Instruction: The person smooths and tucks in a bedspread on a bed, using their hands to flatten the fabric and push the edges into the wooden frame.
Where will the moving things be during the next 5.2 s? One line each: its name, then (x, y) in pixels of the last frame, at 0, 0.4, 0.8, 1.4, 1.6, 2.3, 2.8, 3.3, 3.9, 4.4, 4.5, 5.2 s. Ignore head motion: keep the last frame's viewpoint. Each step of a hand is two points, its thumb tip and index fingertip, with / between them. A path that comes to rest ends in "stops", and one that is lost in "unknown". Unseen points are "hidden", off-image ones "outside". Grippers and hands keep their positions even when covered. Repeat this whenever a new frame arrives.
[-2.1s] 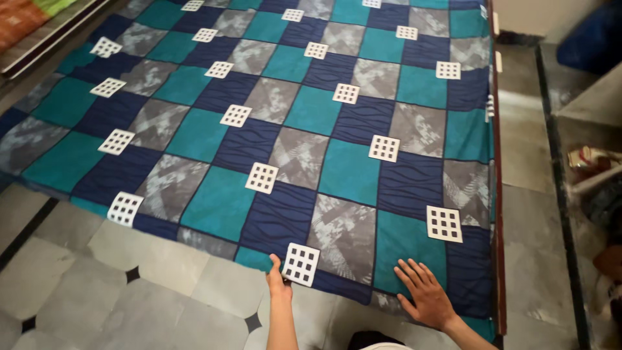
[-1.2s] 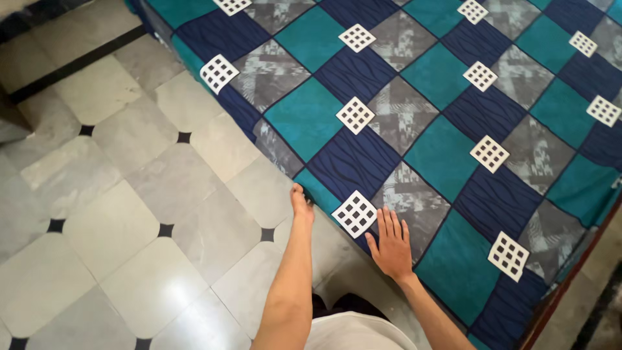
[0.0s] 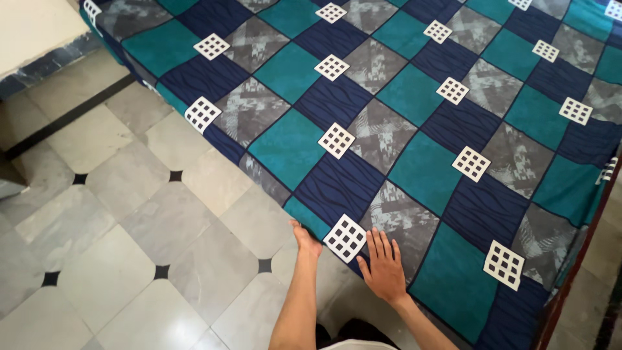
teal, navy and grey checkered bedspread: (398, 122) (387, 103) (389, 99) (397, 124) (396, 122) (398, 116) (398, 121) (393, 112) (388, 107) (385, 101) (385, 102) (386, 85)
left hand: (290, 219)/(308, 210) (285, 219)/(300, 209) (289, 209)/(308, 197) (294, 204)/(312, 192) (294, 206)/(312, 194) (294, 205)/(308, 200) (331, 199)/(324, 179) (339, 201)/(330, 180) (328, 184)/(319, 163) (327, 183)/(319, 162) (327, 183)/(319, 163) (329, 186)/(322, 166)
right hand: (359, 257)/(370, 232) (359, 255)/(371, 229) (351, 263)/(354, 244) (335, 247)/(344, 240) (336, 239)/(341, 231) (335, 251)/(339, 237) (333, 219)/(345, 195) (345, 188)/(355, 168) (334, 198)/(339, 178) (332, 198)/(339, 178) (332, 197)/(339, 177) (336, 204)/(344, 183)

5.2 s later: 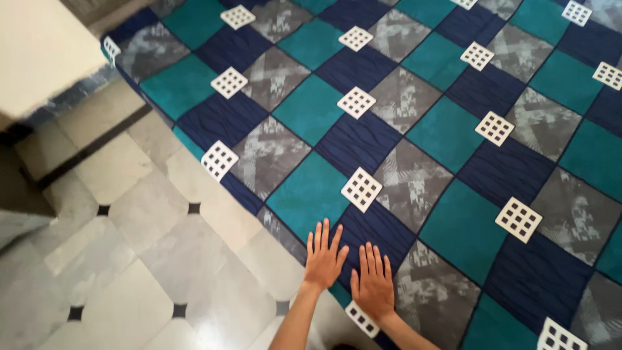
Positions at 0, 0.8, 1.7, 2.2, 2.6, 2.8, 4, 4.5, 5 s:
teal, navy and grey checkered bedspread: (413, 136) (345, 152) (329, 162) (337, 166) (325, 160) (318, 165) (330, 148) (344, 139) (349, 138)
left hand: (346, 248)/(339, 225) (334, 248)/(341, 229) (309, 217)/(316, 202) (290, 250)/(312, 215) (283, 230)/(304, 212) (279, 236)/(290, 217) (254, 181)/(287, 177) (268, 166)/(288, 156) (259, 176)/(272, 167)
right hand: (354, 272)/(364, 248) (362, 276)/(370, 256) (366, 279)/(383, 267) (327, 243)/(349, 235) (303, 236)/(325, 224) (300, 245)/(313, 237) (280, 246)/(291, 231) (294, 252)/(305, 246) (300, 242)/(311, 247)

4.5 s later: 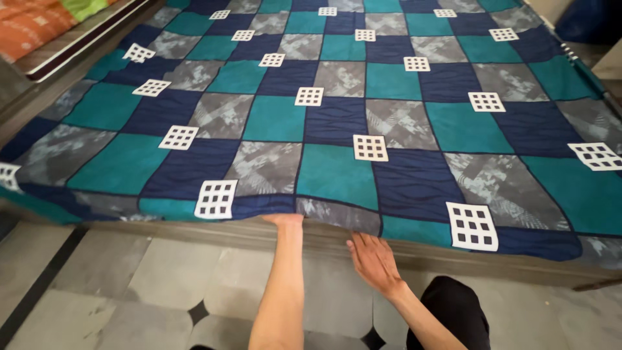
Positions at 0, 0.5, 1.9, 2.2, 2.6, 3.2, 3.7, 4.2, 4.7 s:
teal, navy and grey checkered bedspread: (326, 112) (328, 111) (333, 129) (343, 134) (346, 146) (349, 131) (358, 132) (352, 139) (308, 147)
left hand: (262, 189)/(276, 170) (260, 203)/(268, 186) (320, 181)/(313, 164) (314, 187)/(301, 170) (345, 161)/(334, 134) (281, 181)/(275, 168) (329, 178)/(325, 159) (249, 180)/(242, 167) (249, 188)/(242, 174)
right hand: (348, 244)/(353, 234) (343, 238)/(354, 239) (374, 194)/(388, 171) (385, 190)/(398, 168) (373, 170)/(389, 143) (416, 192)/(434, 171) (378, 194)/(379, 177) (492, 183)/(517, 166) (296, 194)/(301, 173)

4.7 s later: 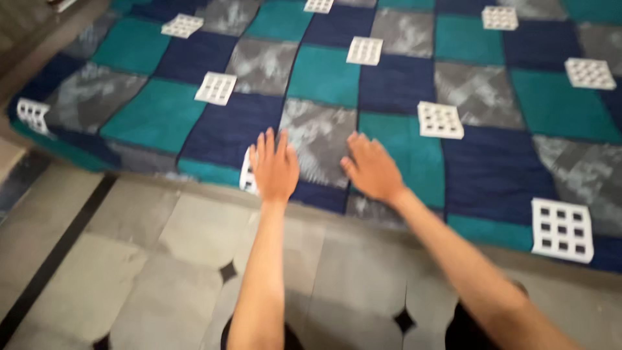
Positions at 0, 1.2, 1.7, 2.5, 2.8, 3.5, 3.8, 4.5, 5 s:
teal, navy and grey checkered bedspread: (360, 97) (331, 78) (318, 74) (293, 61) (285, 71) (302, 63) (299, 68) (303, 71) (312, 62)
left hand: (286, 140)/(279, 123) (286, 159)/(261, 115) (287, 167)/(270, 118) (171, 101)/(165, 86) (172, 102)/(166, 87) (175, 110)/(169, 96) (181, 105)/(174, 91) (180, 164)/(211, 156) (164, 159)/(203, 150)
right hand: (340, 152)/(346, 127) (381, 160)/(384, 139) (383, 163)/(386, 143) (276, 136)/(293, 109) (280, 141)/(296, 116) (275, 142)/(291, 116) (282, 139)/(298, 114) (238, 196)/(248, 172) (250, 184)/(266, 167)

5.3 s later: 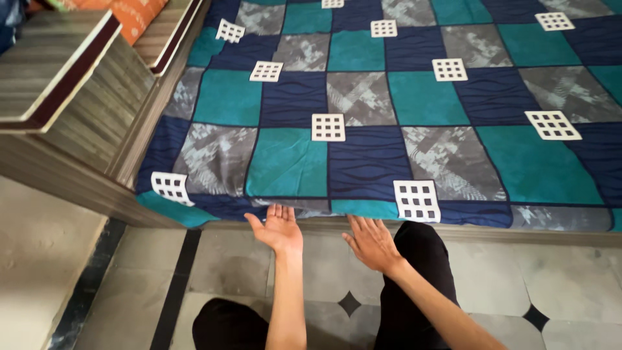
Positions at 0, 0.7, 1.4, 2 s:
left hand: (245, 215)/(276, 201) (236, 186)/(259, 162) (234, 190)/(245, 169) (229, 187)/(235, 171)
right hand: (344, 233)/(350, 207) (343, 219)/(348, 199) (359, 196)/(361, 185) (334, 219)/(331, 202)

